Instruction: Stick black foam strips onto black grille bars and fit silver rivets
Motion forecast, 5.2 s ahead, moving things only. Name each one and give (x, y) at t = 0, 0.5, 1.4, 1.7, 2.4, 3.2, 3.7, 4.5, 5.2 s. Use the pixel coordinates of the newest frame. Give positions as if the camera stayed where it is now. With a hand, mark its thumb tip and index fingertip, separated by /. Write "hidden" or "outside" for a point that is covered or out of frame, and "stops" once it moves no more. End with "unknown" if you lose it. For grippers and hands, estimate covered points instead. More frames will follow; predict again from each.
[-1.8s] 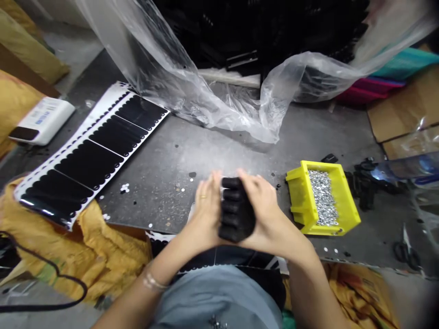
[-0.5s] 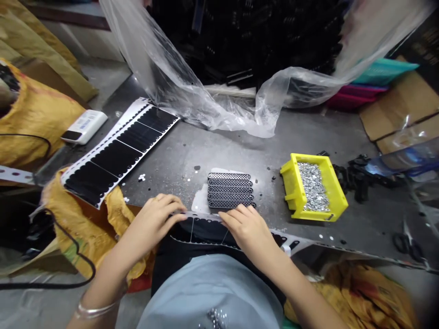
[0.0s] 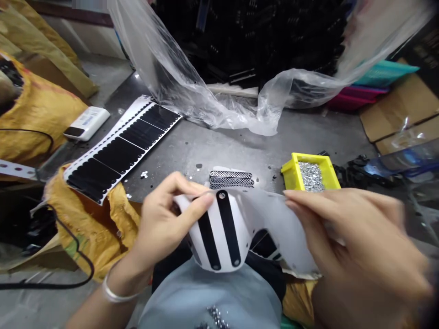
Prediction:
nearly empty white backing sheet: (244, 224) (237, 238) (215, 230) (216, 230) (216, 231) (227, 232) (229, 231) (216, 237) (212, 241)
black foam strip: (228, 228) (219, 248) (227, 197) (228, 199) (228, 201) (231, 201) stops
black foam strip: (208, 235) (206, 247) (192, 236) (195, 236) (196, 236) (201, 235) (214, 237) (207, 238) (190, 252)
black foam strip: hidden (192, 254) (176, 246) (180, 246) (181, 245) (187, 243) hidden hidden hidden
left hand: (207, 198)/(196, 202) (216, 213)/(214, 210) (203, 204)/(207, 204) (207, 203)/(210, 202) (209, 202)/(212, 203) (211, 201)/(207, 206) (214, 202)/(210, 200) (209, 201)/(204, 200) (221, 201)/(221, 201)
right hand: (282, 212)/(273, 195) (228, 244)/(222, 240) (232, 204)/(221, 186) (231, 206)/(220, 191) (227, 209)/(219, 203) (253, 204)/(247, 200) (216, 235)/(214, 218) (216, 229)/(212, 213) (220, 231)/(214, 223)

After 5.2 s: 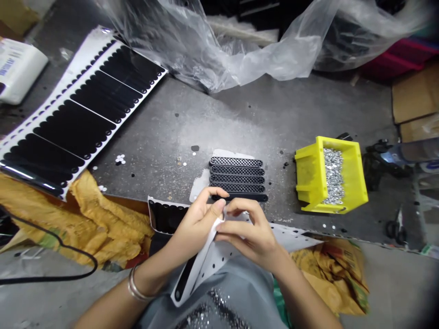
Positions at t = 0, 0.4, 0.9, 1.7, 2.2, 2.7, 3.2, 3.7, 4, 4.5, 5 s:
nearly empty white backing sheet: (216, 254) (228, 237) (220, 220) (217, 232) (222, 227) (219, 229) (210, 235) (217, 227) (219, 226) (224, 227) (232, 225)
black foam strip: (189, 271) (209, 262) (246, 232) (231, 190) (232, 190) (205, 181) (229, 192) (232, 187) (232, 186) (232, 191) (230, 189)
black foam strip: hidden (194, 274) (187, 261) (177, 245) (178, 240) (169, 257) (157, 279) (167, 254) (173, 247) (176, 244) (185, 253)
left hand: (227, 201)/(225, 198) (214, 194)/(211, 190) (205, 190)/(200, 187) (207, 185)/(210, 188) (213, 186)/(207, 192) (183, 175)/(194, 183) (202, 202)/(195, 207) (203, 192)/(206, 190) (208, 186)/(211, 186) (212, 188)/(207, 194) (215, 190)/(208, 181)
right hand: (224, 236)/(218, 231) (217, 244)/(222, 230) (256, 219)/(254, 217) (223, 193)/(213, 188) (259, 189)/(253, 186) (235, 183)/(229, 176) (253, 200)/(252, 185) (230, 198)/(219, 193) (225, 193)/(216, 189) (251, 192)/(245, 187) (253, 198)/(250, 188)

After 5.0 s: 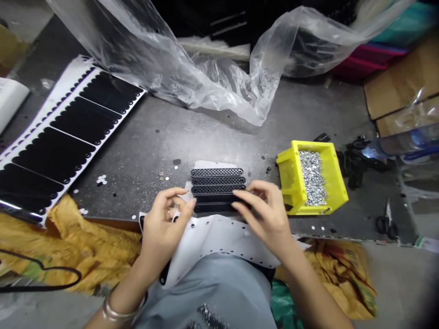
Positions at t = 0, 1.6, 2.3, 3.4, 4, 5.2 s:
nearly empty white backing sheet: (213, 238) (298, 252) hidden hidden hidden hidden
sheet of black foam strips: hidden (218, 237) (218, 237) (218, 237) (193, 237) (195, 232)
black foam strip: (165, 272) (250, 234) (214, 188) stops
black foam strip: hidden hidden hidden hidden (263, 259) (327, 244)
left hand: (195, 202)/(189, 195) (252, 305)/(240, 239) (186, 192)/(192, 189) (192, 203)/(186, 198) (252, 252)/(258, 232) (246, 223)/(256, 205)
right hand: (234, 207)/(229, 198) (301, 243)/(301, 246) (212, 197)/(201, 195) (260, 200)/(253, 190) (274, 242)/(269, 240) (347, 243)/(341, 233)

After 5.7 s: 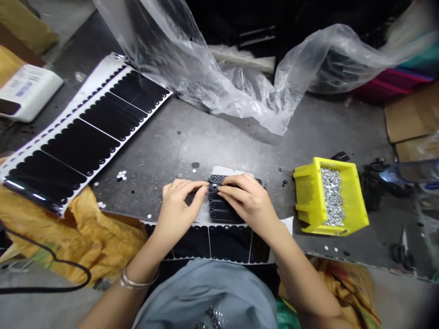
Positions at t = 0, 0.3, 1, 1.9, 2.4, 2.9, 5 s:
black foam strip: hidden hidden hidden (340, 302) (225, 180) (226, 179) hidden
left hand: (203, 188)/(207, 187) (209, 186)/(210, 190) (209, 184)/(205, 191) (273, 237)/(276, 239) (204, 175)/(211, 174) (212, 176)/(211, 180) unknown
right hand: (223, 194)/(215, 191) (221, 193)/(213, 190) (264, 191)/(257, 184) (346, 292)/(357, 290) (218, 184)/(215, 183) (225, 186)/(222, 180) (212, 1)/outside

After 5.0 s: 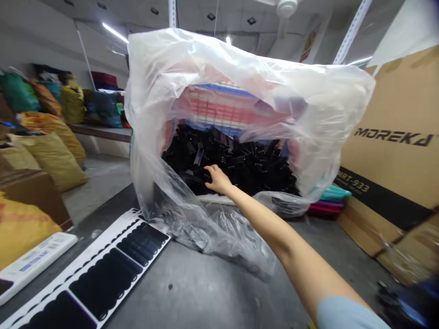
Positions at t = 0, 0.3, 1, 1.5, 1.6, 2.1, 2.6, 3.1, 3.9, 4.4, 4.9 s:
black grille bar: hidden hidden hidden (278, 286) (278, 286) (278, 286) (278, 286) (278, 286) (276, 282) (260, 328) outside
right hand: (208, 184)/(205, 170) (185, 184)/(177, 170) (233, 240)/(224, 233) outside outside outside outside outside (295, 318)/(286, 310) outside outside

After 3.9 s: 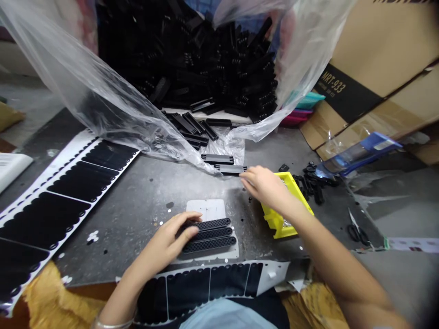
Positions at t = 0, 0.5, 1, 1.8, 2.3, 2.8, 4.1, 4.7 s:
black grille bar: (210, 244) (212, 247) (210, 249) (210, 248) (216, 243) (219, 241) (208, 244) (208, 244)
black grille bar: (233, 170) (218, 194) (207, 219) (207, 220) (211, 215) (212, 215) (207, 218) hidden
black grille bar: (217, 159) (217, 159) (217, 159) (202, 209) (209, 208) stops
pinch of silver rivets: hidden hidden hidden hidden (282, 203) (254, 201) (210, 222) (210, 223)
left hand: (199, 236)/(201, 219) (207, 253)/(208, 222) (207, 250)/(192, 210) (209, 248)/(182, 208) (211, 246)/(195, 206) (215, 245)/(206, 205) (183, 226)/(189, 216) (200, 225)/(208, 217)
right hand: (241, 185)/(237, 183) (231, 201)/(227, 199) (218, 217)/(218, 215) (214, 206)/(202, 209) (282, 207)/(277, 204) (251, 203)/(244, 203) (228, 210)/(223, 207) (217, 217)/(214, 215)

